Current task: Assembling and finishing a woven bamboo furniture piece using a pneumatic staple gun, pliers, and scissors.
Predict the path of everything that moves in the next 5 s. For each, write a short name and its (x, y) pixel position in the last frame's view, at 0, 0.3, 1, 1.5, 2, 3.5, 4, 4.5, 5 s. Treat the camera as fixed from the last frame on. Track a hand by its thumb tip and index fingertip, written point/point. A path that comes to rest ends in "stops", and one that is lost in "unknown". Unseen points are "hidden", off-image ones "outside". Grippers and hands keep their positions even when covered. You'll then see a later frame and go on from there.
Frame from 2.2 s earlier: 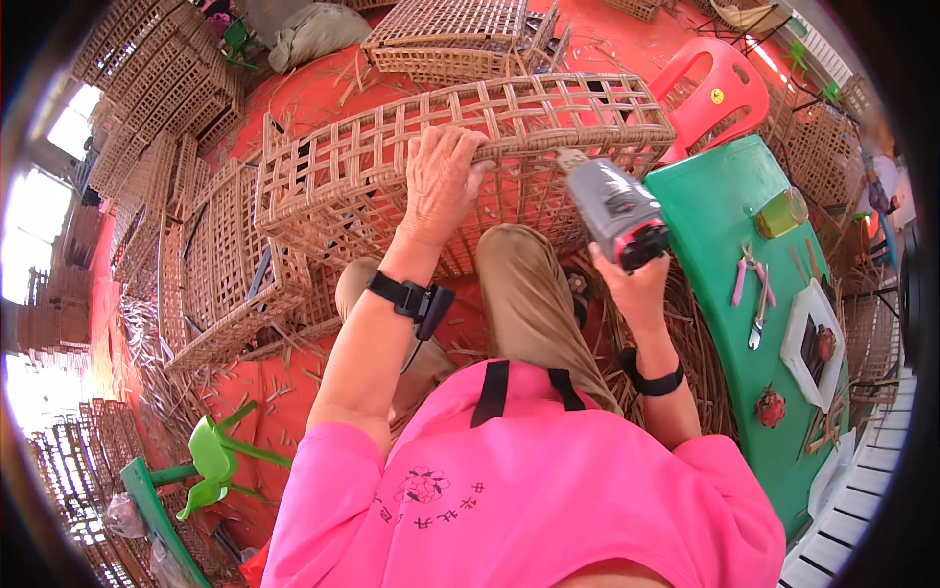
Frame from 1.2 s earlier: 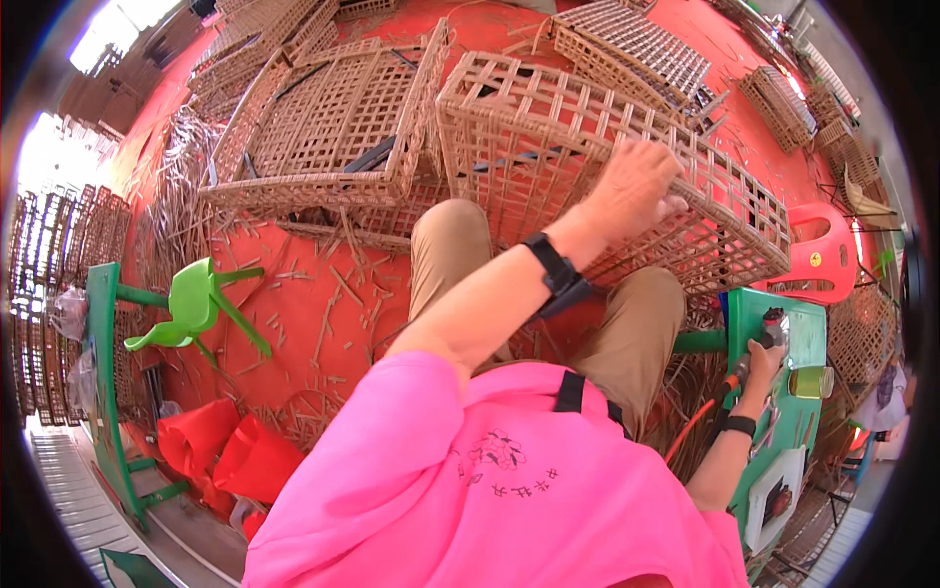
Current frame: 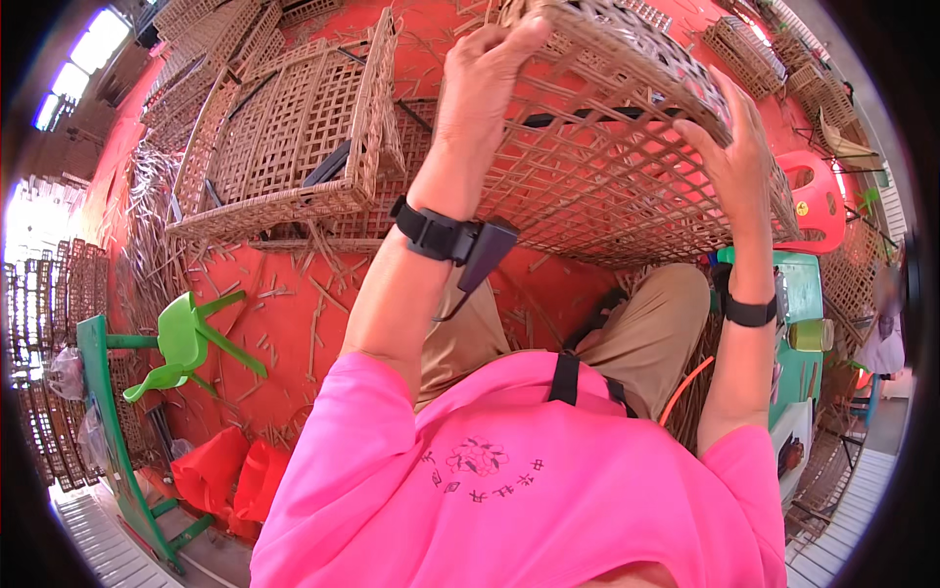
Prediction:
woven bamboo lattice tray: (617, 154) (629, 156) (599, 115) (572, 150) (609, 176) (582, 181) (569, 174) (580, 176) (599, 175)
left hand: (535, 32)/(537, 34) (620, 34)/(629, 31) (505, 98)/(487, 67) (553, 131)/(559, 99) (586, 174)/(596, 141) (529, 183)/(548, 145) (526, 177)/(547, 146) (525, 169)/(544, 144) (469, 152)/(479, 124)
right hand: (682, 121)/(713, 73) (728, 124)/(759, 101) (787, 122)/(782, 108) (722, 210)/(729, 205) (660, 207)/(662, 194) (631, 191)/(630, 177) (630, 197)/(633, 172) (627, 188)/(630, 173) (650, 197)/(666, 168)

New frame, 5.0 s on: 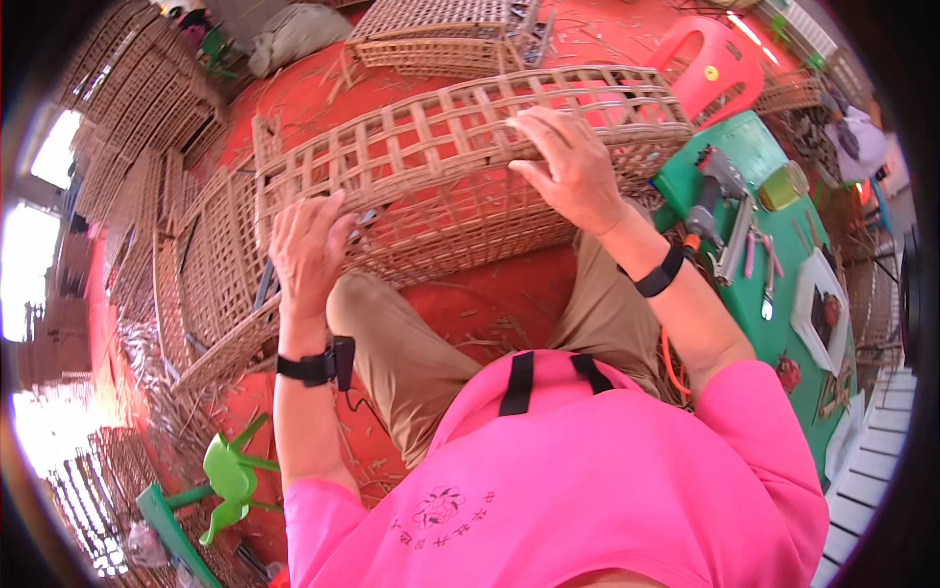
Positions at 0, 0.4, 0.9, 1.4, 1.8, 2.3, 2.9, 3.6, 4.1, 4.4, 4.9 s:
woven bamboo lattice tray: (463, 176) (475, 168) (483, 165) (491, 165) (480, 172) (481, 172) (479, 168) (483, 169) (482, 170) (480, 168) (475, 155)
left hand: (349, 221)/(342, 195) (346, 209)/(338, 190) (513, 179)/(506, 138) (477, 180)/(441, 137) (465, 193)/(433, 154) (532, 152)/(525, 148) (545, 141)/(517, 151) (557, 135)/(503, 155) (552, 132)/(513, 159) (456, 177)/(431, 181) (468, 151)/(441, 134)
right hand: (527, 165)/(519, 131) (589, 153)/(581, 122) (575, 158)/(573, 128) (627, 155)/(623, 124) (628, 150)/(623, 128) (632, 155)/(630, 132) (632, 153)/(629, 130) (636, 162)/(631, 136) (634, 160)/(630, 136) (634, 156)/(632, 130) (674, 144)/(688, 113)

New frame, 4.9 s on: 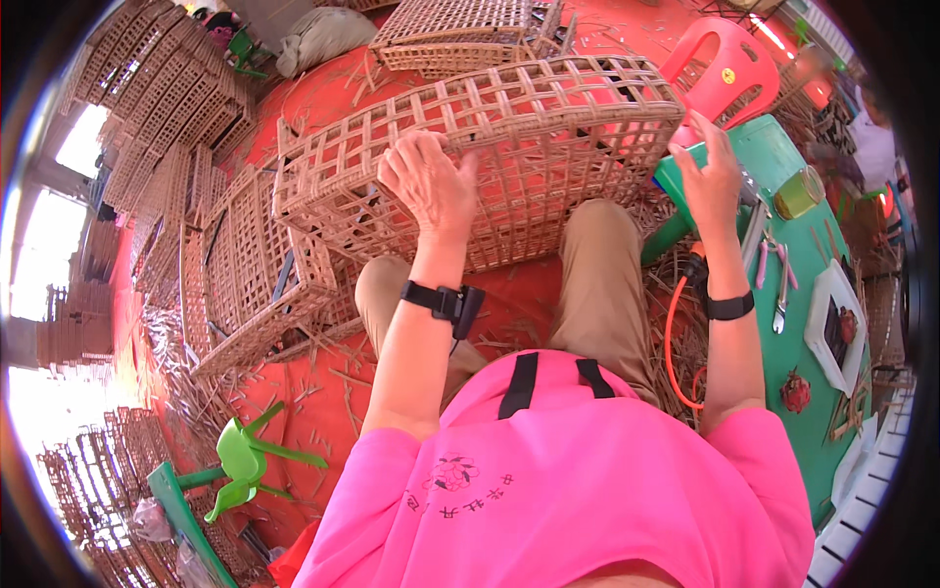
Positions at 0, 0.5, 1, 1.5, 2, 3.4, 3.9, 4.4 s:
gray pneumatic staple gun: (750, 213) (750, 213) (728, 189) (744, 194) (520, 245) (480, 239) (489, 236) (512, 236)
woven bamboo lattice tray: (477, 162) (501, 167) (483, 164) (471, 173) (469, 173) (442, 175) stops
left hand: (472, 158)/(443, 142) (439, 160)/(431, 150) (464, 169)/(453, 155) (461, 172)/(445, 161) (469, 172)/(454, 159) (471, 174)/(458, 162) (473, 175)/(457, 161) (464, 174)/(457, 155)
right hand: (676, 148)/(690, 115) (737, 205)/(766, 205) (710, 189)/(747, 191) (741, 222)/(769, 193) (579, 299)/(585, 232) (566, 269)/(533, 208) (567, 267)/(531, 207) (576, 261)/(546, 209)

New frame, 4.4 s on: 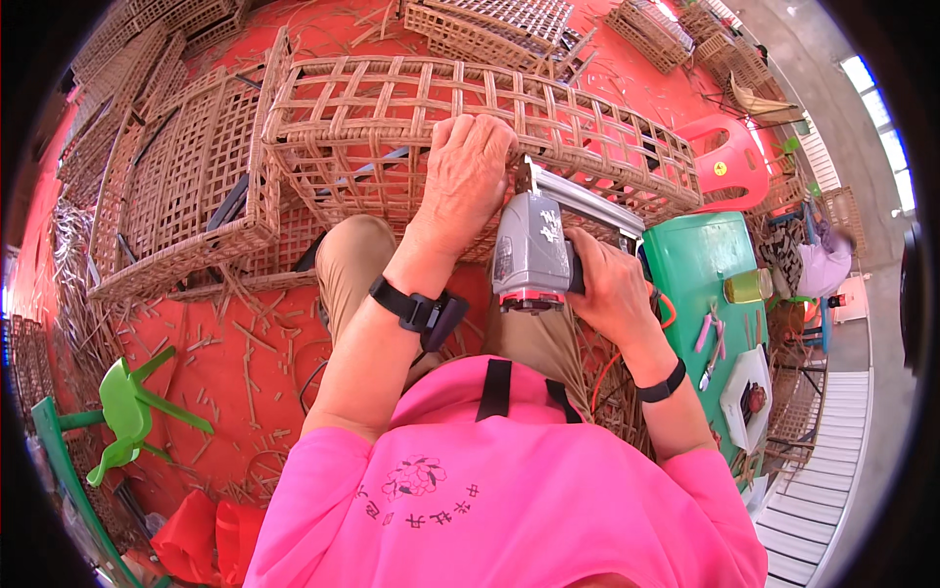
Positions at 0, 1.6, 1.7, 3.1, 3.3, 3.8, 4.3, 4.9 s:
gray pneumatic staple gun: (540, 245) (708, 295) stops
woven bamboo lattice tray: (477, 151) (502, 164) (501, 161) (549, 181) (554, 176) (505, 165) (484, 152) (462, 174)
left hand: (501, 163)/(513, 143) (504, 161)/(543, 129) (503, 160)/(543, 127) (503, 94)/(502, 93) (499, 91)/(496, 89) unknown
right hand: (572, 285)/(570, 230) (516, 172)/(543, 128) (516, 171)/(543, 130) (510, 189)/(540, 156) (508, 186)/(535, 155) (514, 189)/(535, 154) (509, 192)/(527, 154) (542, 152)/(556, 120)

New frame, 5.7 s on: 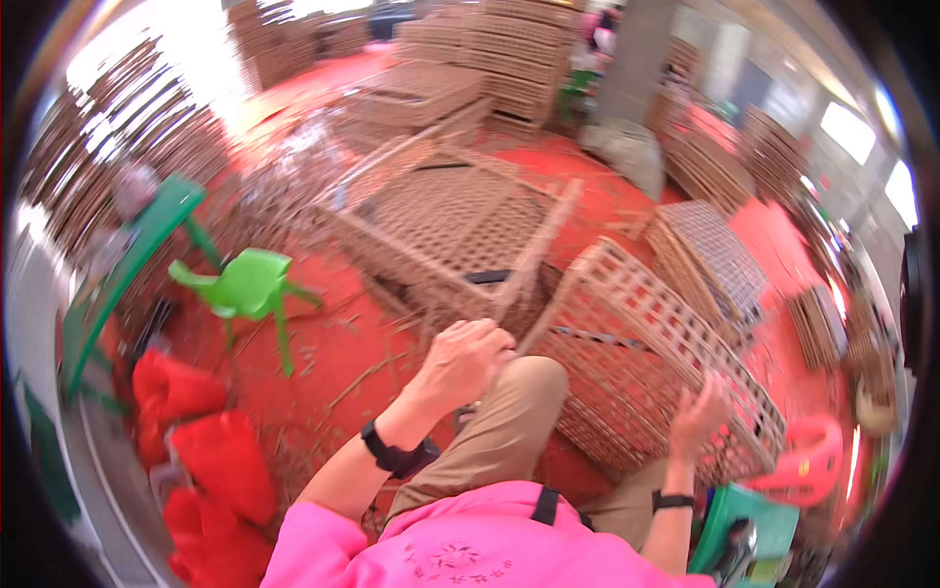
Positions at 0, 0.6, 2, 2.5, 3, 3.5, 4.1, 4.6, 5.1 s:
woven bamboo lattice tray: (646, 367) (635, 372) (635, 370) (611, 351) (610, 375) (610, 424) (667, 391) (692, 309) (610, 181)
left hand: (509, 353)/(506, 349) (576, 254)/(563, 243) (601, 221)/(608, 234) (615, 197)/(612, 206) (601, 207)/(601, 217) (580, 249)/(573, 259) (710, 161)/(708, 182) (676, 97)/(675, 106) (624, 29)/(625, 34)
right hand: (688, 390)/(712, 371) (767, 434)/(787, 433) (795, 421)/(784, 424) (805, 397)/(799, 399) (791, 387)/(785, 389) (765, 433)/(755, 441) (845, 365)/(832, 370) (841, 223)/(831, 231) (728, 90)/(723, 102)

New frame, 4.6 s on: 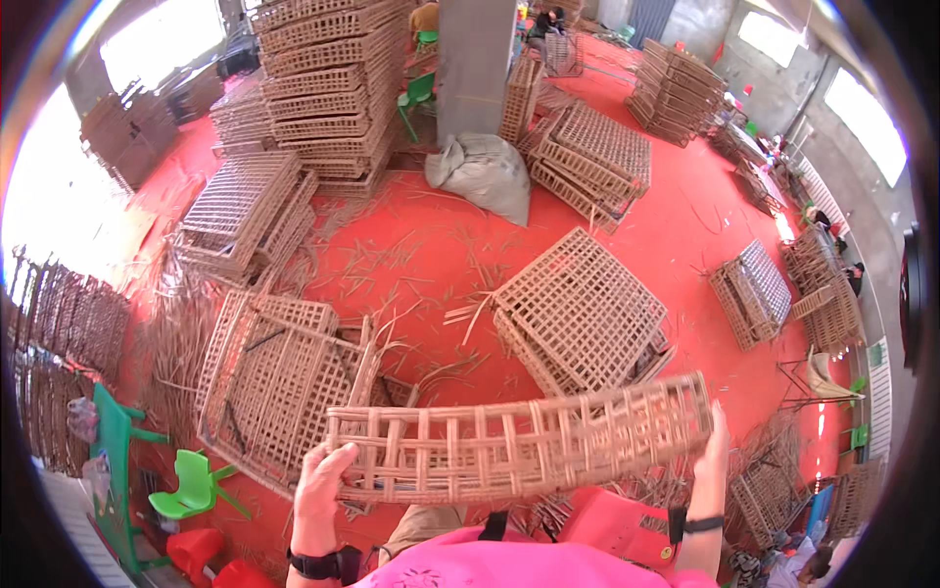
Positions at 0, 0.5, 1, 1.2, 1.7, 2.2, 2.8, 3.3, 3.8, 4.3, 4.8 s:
woven bamboo lattice tray: (521, 444) (439, 281) (397, 206) (408, 214) (393, 236) stops
woven bamboo tray with loose strip ends: (282, 390) (282, 390) (282, 390) (282, 390) (282, 390) (282, 390) (282, 390) (282, 390) (308, 408) (289, 450) (308, 513)
left hand: (349, 447)/(356, 447) (297, 260)/(299, 275) (344, 138)/(342, 148) (421, 211)/(409, 216) (449, 293)/(447, 304) (429, 384)/(431, 394) (412, 578)/(420, 579) (404, 573)/(409, 578) outside (300, 569)/(290, 560) (394, 531)/(394, 526)
right hand: (721, 403)/(704, 400) (577, 132)/(574, 144) (504, 60)/(504, 69) (509, 117)/(518, 118) (548, 229)/(550, 236) (524, 266)/(524, 271) (429, 361)/(429, 361) (350, 473)/(349, 462) (320, 482)/(320, 473) (343, 512)/(349, 502) outside

